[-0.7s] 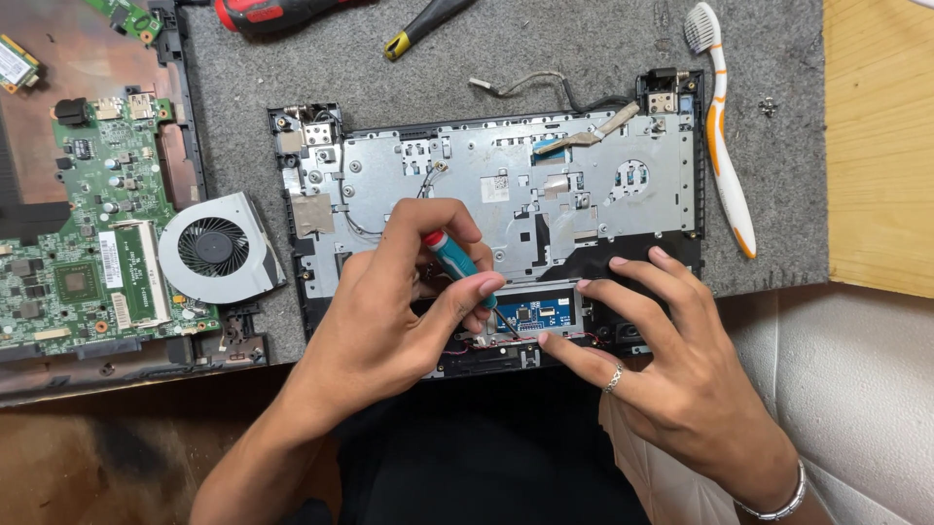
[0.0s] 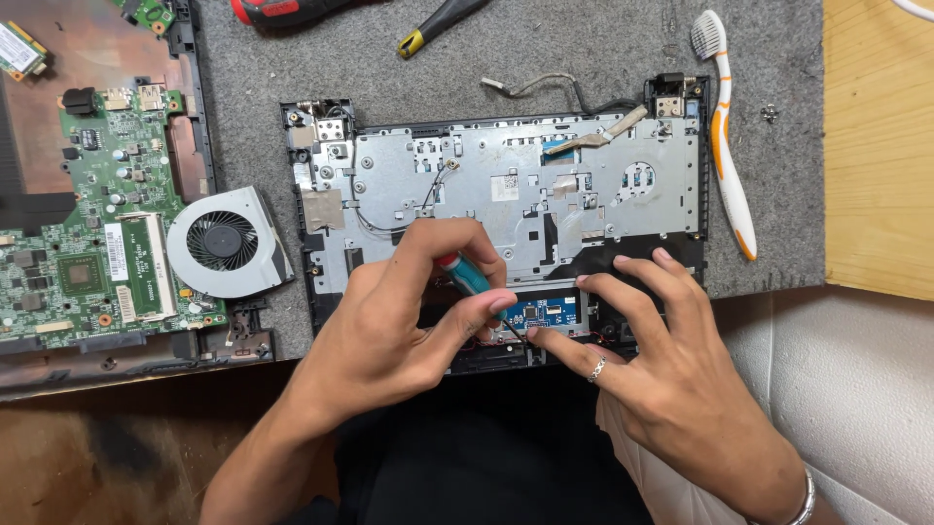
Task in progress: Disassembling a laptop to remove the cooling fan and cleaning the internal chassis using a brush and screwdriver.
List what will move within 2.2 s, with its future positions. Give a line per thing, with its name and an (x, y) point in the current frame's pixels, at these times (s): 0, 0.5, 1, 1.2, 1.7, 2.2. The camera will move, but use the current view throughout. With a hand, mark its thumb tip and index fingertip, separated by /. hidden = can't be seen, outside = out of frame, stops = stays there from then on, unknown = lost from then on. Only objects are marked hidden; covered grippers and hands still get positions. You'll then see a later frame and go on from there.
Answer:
small teal screwdriver with red cap: (476, 283) (468, 275) (465, 266) (483, 298) (488, 329) (466, 319)
left hand: (503, 304)/(485, 260) (497, 289)/(478, 255) (496, 282)/(474, 249) (505, 320)/(498, 273) (506, 345)/(506, 311) (495, 333)/(487, 296)
right hand: (600, 344)/(539, 332) (600, 351)/(539, 336) (602, 349)/(536, 337) (581, 357)/(536, 336) (614, 346)/(557, 335) (587, 356)/(528, 344)

